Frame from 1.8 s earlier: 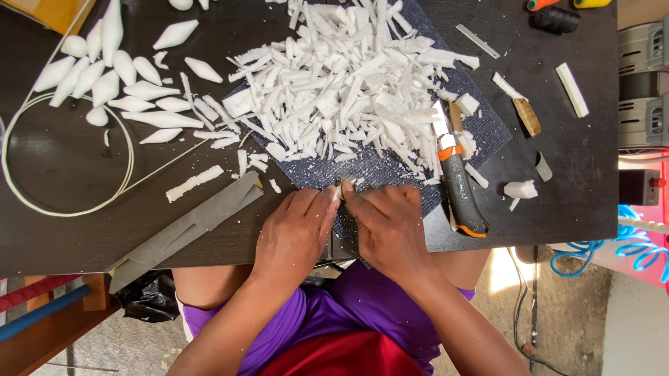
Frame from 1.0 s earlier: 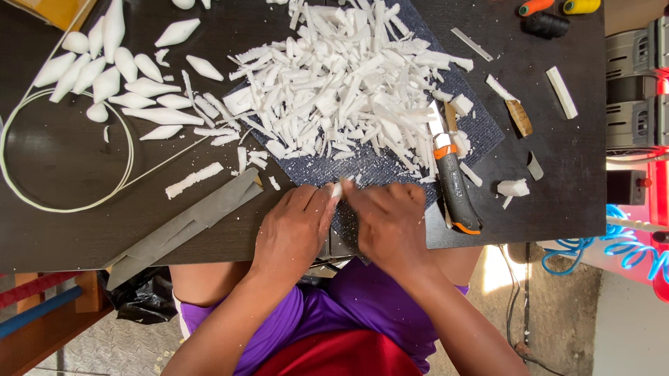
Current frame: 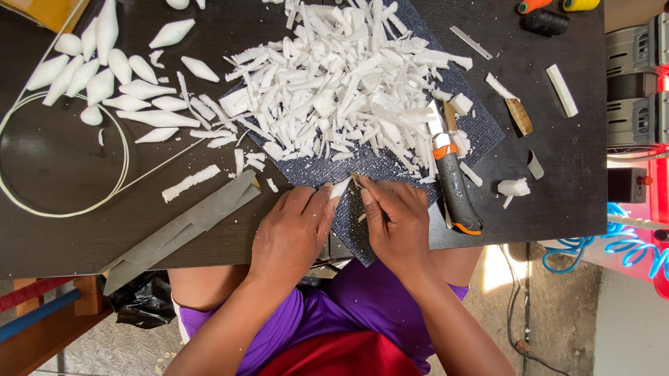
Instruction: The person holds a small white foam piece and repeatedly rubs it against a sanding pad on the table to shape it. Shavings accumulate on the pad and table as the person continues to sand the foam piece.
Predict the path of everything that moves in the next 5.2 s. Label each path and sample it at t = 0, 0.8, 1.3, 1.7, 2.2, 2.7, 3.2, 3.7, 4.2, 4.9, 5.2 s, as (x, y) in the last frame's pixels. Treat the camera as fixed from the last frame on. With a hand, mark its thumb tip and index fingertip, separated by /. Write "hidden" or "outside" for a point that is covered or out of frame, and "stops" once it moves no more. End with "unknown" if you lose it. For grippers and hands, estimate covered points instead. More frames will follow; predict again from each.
small brown sandpaper piece: (356, 181) (342, 177) (339, 177) (337, 180) (340, 180) (344, 180) (344, 180) (339, 186) (362, 173) (342, 180) (343, 179)
right hand: (367, 193)/(360, 177) (356, 200)/(339, 187) (360, 198)/(340, 190) (361, 195)/(340, 187) (362, 192)/(343, 183) (365, 198)/(343, 191) (366, 202)/(341, 194) (365, 201)/(342, 188) (376, 184)/(367, 166) (354, 196)/(343, 185) (357, 199)/(340, 191)

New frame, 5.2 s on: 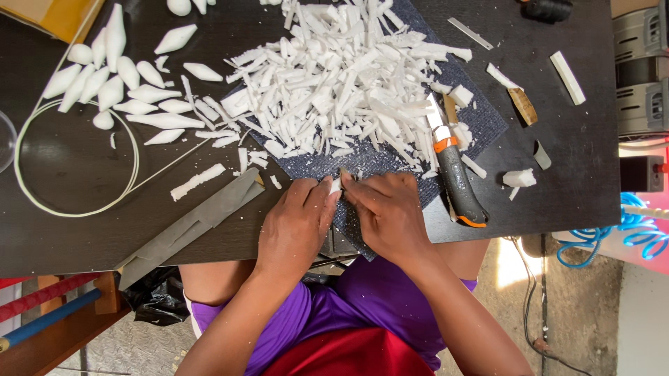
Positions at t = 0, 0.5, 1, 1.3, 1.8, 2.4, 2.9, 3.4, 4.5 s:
small tapered white foam piece: (334, 186) (336, 185) (332, 187) (337, 189) (336, 197) (340, 196) (335, 197) (338, 196) (314, 190)
small brown sandpaper piece: (343, 173) (347, 172) (345, 184) (385, 174) (390, 177) stops
black and orange utility knife: (453, 166) (453, 166) (453, 166) (453, 166) (465, 163) (386, 246) (381, 244) (376, 233) (462, 158)
left hand: (336, 193)/(328, 182) (337, 194)/(329, 183) (333, 194)/(330, 178) (334, 197)/(336, 181) (336, 201)/(339, 187) (334, 201)/(338, 193) (336, 202)/(335, 193) (336, 202)/(335, 196) (309, 201)/(314, 171)
right hand: (357, 192)/(340, 185) (361, 190)/(344, 181) (361, 197)/(347, 185) (393, 190)/(390, 173) (462, 194)/(479, 163) (396, 278)/(395, 238) (392, 275)/(391, 234) (387, 267)/(386, 225) (461, 180)/(471, 156)

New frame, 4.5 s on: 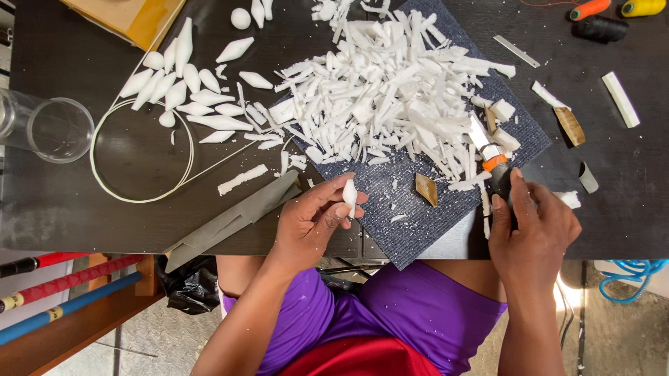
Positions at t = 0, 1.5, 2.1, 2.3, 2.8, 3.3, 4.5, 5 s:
small tapered white foam piece: (350, 196) (363, 203) (367, 206) (367, 202) stops
small brown sandpaper piece: (425, 189) (389, 201) (373, 196) (376, 190) (378, 186) (375, 189) stops
left hand: (345, 206)/(351, 177) (362, 211)/(359, 198) (369, 213)/(365, 198) (367, 209)/(362, 198) stops
right hand: (499, 197)/(512, 173) (395, 211)/(397, 203) (382, 212)/(375, 197) (384, 209)/(375, 192) (396, 204)/(377, 198) (396, 207)/(376, 198) (395, 209)/(376, 202) (401, 202)/(378, 194)

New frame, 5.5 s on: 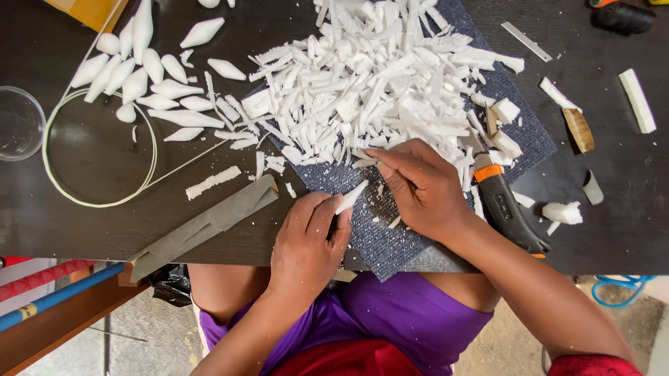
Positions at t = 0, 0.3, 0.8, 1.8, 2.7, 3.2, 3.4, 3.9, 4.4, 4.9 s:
small brown sandpaper piece: (365, 155) (361, 165) (363, 176) (359, 182) (351, 182) (352, 185) (354, 181) (352, 186) (353, 189) (353, 192)
right hand: (385, 161)/(371, 145) (379, 180)/(365, 164) (378, 192)/(366, 174) (372, 198)/(360, 179) (380, 197)/(355, 182) (383, 196)/(352, 185) (383, 196)/(353, 185) (386, 196)/(355, 186) (392, 193)/(355, 182) (396, 192)/(355, 174)

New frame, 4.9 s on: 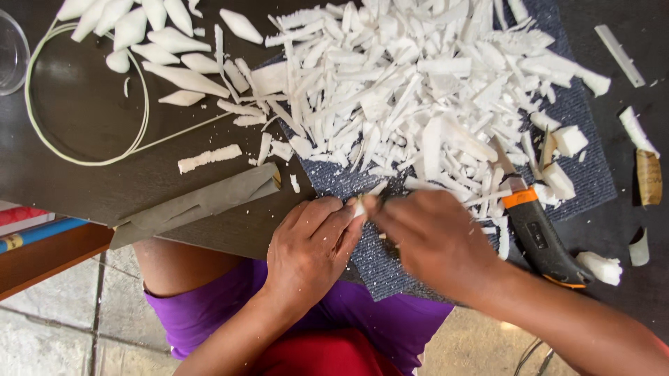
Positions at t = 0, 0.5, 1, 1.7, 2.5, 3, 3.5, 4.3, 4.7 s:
small brown sandpaper piece: (365, 201) (373, 187) (370, 186) (367, 192) (361, 195) (363, 198) (376, 180) (365, 193) (375, 178)
right hand: (414, 206)/(371, 185) (404, 204)/(375, 184) (402, 208)/(372, 194) (404, 208)/(372, 194) (398, 212)/(369, 192) (396, 217)/(369, 200) (409, 202)/(377, 181) (405, 208)/(370, 187) (402, 208)/(375, 189)

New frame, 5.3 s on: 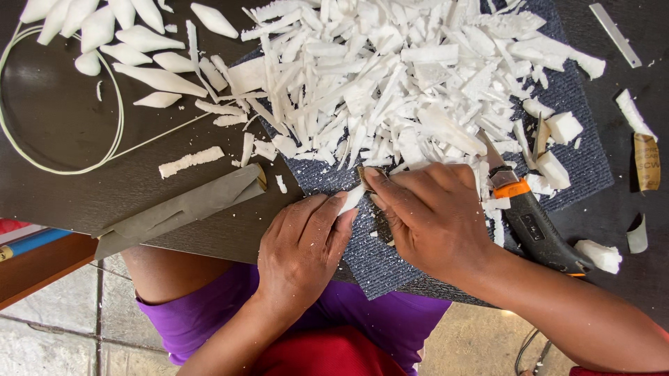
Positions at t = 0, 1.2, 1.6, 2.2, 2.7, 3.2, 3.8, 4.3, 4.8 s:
small brown sandpaper piece: (365, 176) (353, 187) (355, 183) (351, 192) (353, 185) (354, 187) (362, 178) (357, 187) (364, 180)
right hand: (387, 193)/(366, 171) (386, 202)/(353, 190) (394, 211)/(353, 191) (390, 208)/(355, 191) (390, 206)/(351, 188) (384, 203)/(354, 186) (395, 212)/(358, 184) (386, 206)/(356, 192) (400, 195)/(363, 177)

